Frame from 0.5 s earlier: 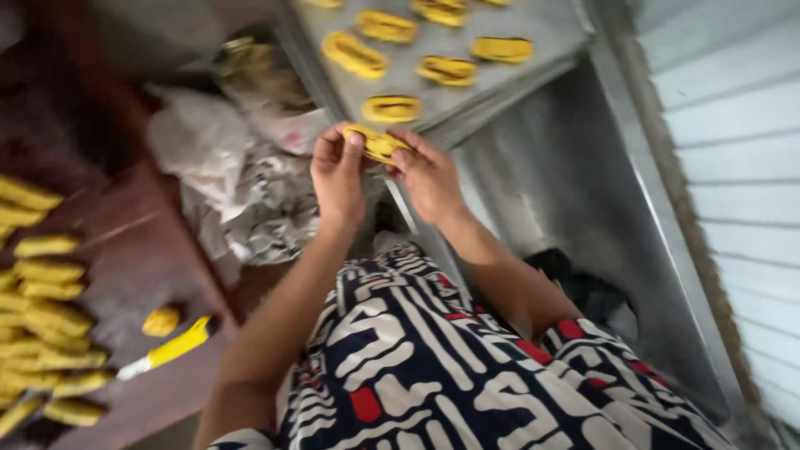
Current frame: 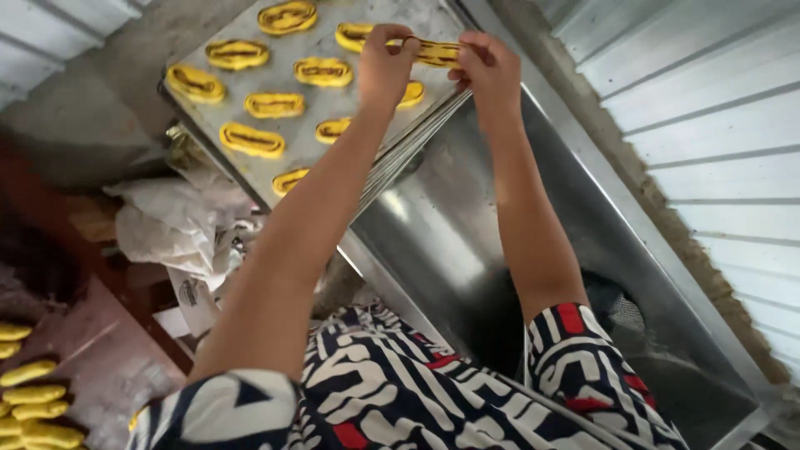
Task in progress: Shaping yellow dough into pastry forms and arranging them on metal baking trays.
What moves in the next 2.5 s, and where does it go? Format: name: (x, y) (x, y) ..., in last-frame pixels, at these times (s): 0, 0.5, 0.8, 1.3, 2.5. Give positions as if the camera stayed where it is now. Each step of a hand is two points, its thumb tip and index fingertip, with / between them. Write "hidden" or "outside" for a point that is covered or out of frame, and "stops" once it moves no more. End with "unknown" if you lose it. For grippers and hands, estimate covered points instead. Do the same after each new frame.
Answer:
slit yellow pastry with dark filling: (436, 54) (397, 85) stops
left hand: (414, 40)/(406, 31) (394, 110)/(379, 66) (240, 332)/(214, 316) outside outside
right hand: (461, 49)/(458, 38) (423, 76)/(428, 46) (230, 290)/(223, 282) outside outside

